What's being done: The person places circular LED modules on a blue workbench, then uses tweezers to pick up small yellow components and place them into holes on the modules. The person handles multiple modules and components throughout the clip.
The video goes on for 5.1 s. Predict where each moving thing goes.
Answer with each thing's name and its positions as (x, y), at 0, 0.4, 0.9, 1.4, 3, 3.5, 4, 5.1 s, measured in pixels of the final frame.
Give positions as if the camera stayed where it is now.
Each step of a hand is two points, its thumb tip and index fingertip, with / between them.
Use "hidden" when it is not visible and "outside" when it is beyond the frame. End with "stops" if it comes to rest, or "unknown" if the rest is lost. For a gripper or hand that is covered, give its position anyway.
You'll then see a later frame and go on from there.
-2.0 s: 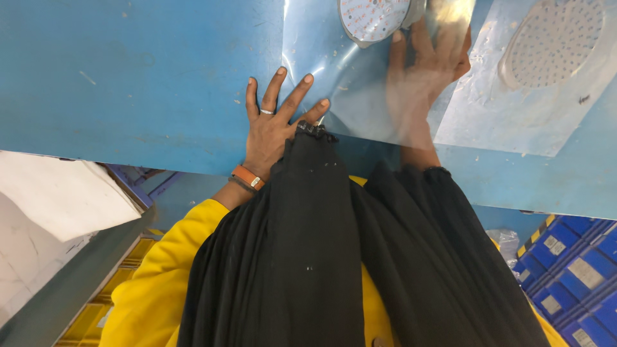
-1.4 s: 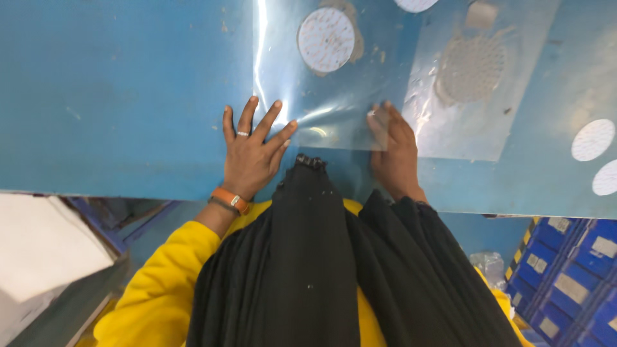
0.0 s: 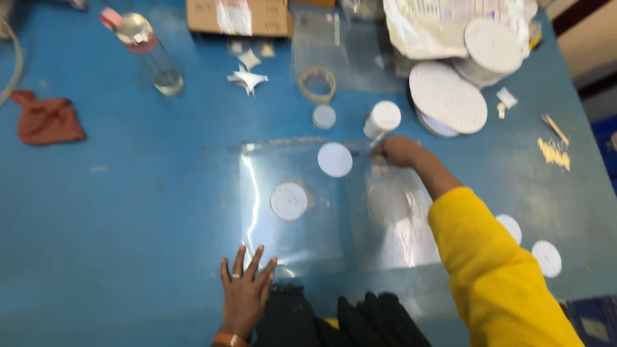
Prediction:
small metal paste scraper: (378, 149) (381, 159) (382, 161) (398, 171) (306, 169) (312, 178) (317, 187) (296, 187)
right hand: (382, 153)/(371, 153) (387, 161)/(374, 161) (395, 160)/(379, 160) (407, 169)/(392, 167) (308, 173)/(300, 168) unknown

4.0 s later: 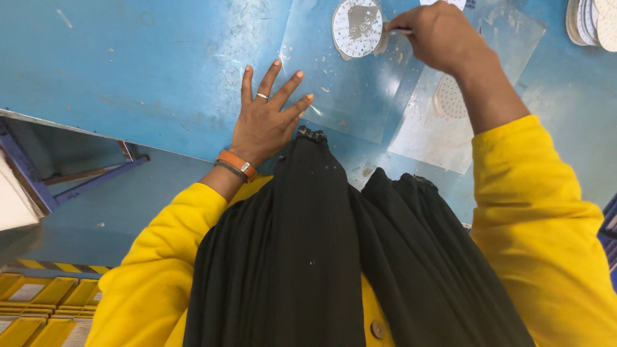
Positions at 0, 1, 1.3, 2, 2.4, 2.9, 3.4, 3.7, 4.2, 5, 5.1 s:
small metal paste scraper: (396, 30) (370, 15) (363, 10) outside (351, 9) (366, 65) (357, 18) (353, 54) (347, 30) (373, 11) (373, 19)

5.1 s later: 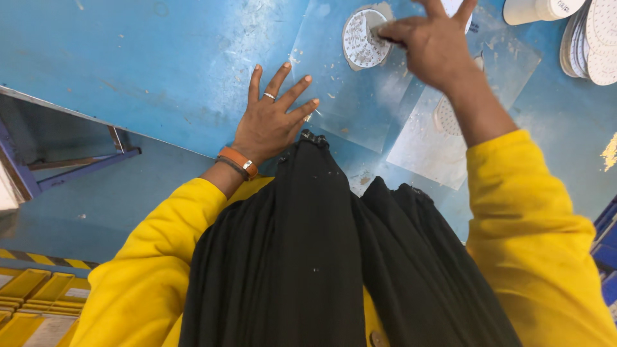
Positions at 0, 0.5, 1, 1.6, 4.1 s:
small metal paste scraper: (382, 32) (379, 43) (375, 68) (369, 51) (357, 22)
right hand: (409, 37)/(388, 33) (396, 53)/(375, 43) (397, 66)/(377, 66) (395, 52)/(373, 47) (372, 19)/(357, 19)

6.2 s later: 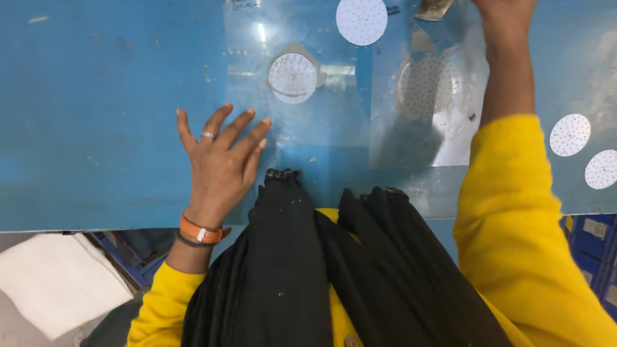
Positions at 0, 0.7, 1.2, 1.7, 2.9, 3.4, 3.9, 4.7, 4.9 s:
clear plastic stencil sheet: (294, 75) (313, 61) (329, 50) (308, 68) (297, 60) (310, 81) (308, 81) (294, 89) (298, 90)
white circular LED board: (292, 78) (290, 80) (293, 82) (576, 70) (568, 70) (568, 70) (568, 70) hidden hidden
white circular LED board: (362, 18) (362, 18) (362, 18) (362, 18) (371, 101) (307, 95) stops
right hand: outside (286, 109)/(297, 51) (294, 107)/(304, 52) (554, 84)/outside (360, 120)/(389, 79) (305, 114)/(326, 72) (297, 98)/(320, 65) (317, 106)/(331, 73) (309, 115)/(331, 84)

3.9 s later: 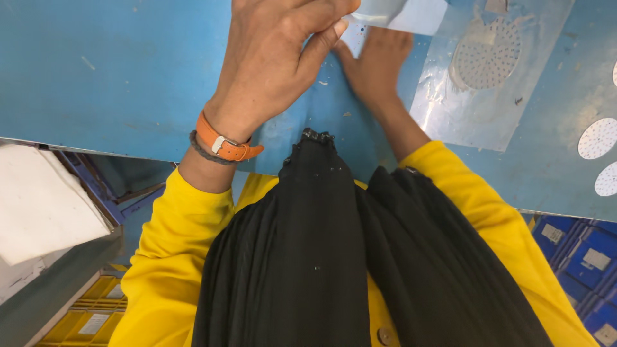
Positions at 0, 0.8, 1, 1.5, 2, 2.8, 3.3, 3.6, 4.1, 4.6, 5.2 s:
clear plastic stencil sheet: (386, 10) (358, 17) (351, 26) (351, 24) (351, 19) (351, 20) (350, 22) stops
white circular LED board: (355, 35) (352, 37) (353, 35) (352, 27) (351, 20) (350, 17) (349, 20) stops
left hand: (336, 26)/(344, 15) (314, 94)/(329, 75) (304, 115)/(317, 98) (305, 119)/(318, 99) (307, 115)/(318, 95) (305, 118)/(315, 97) (302, 116)/(316, 99) (304, 120)/(315, 99) (299, 117)/(317, 101) (299, 116)/(317, 100) (304, 119)/(316, 101)
right hand: (338, 41)/(375, 5) (359, 55)/(388, 17) (347, 65)/(381, 32) (354, 59)/(379, 30) (356, 71)/(375, 34) (347, 86)/(364, 44) (345, 87)/(361, 47) (342, 80)/(360, 44) (345, 75)/(364, 42) (337, 78)/(363, 45) (339, 79)/(361, 46)

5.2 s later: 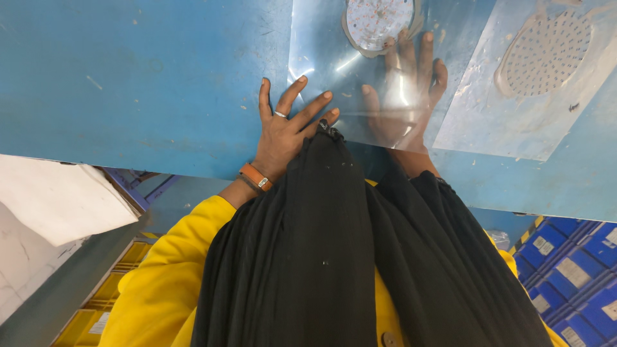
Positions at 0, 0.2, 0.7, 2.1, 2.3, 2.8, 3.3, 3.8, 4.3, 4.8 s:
right hand: (364, 85)/(392, 46) (380, 77)/(416, 39) (383, 48)/(411, 27) (394, 42)/(412, 22) (395, 46)/(412, 24) (393, 44)/(410, 25) (395, 43)/(410, 21) (396, 42)/(411, 21) (396, 78)/(413, 42) (391, 64)/(411, 31)

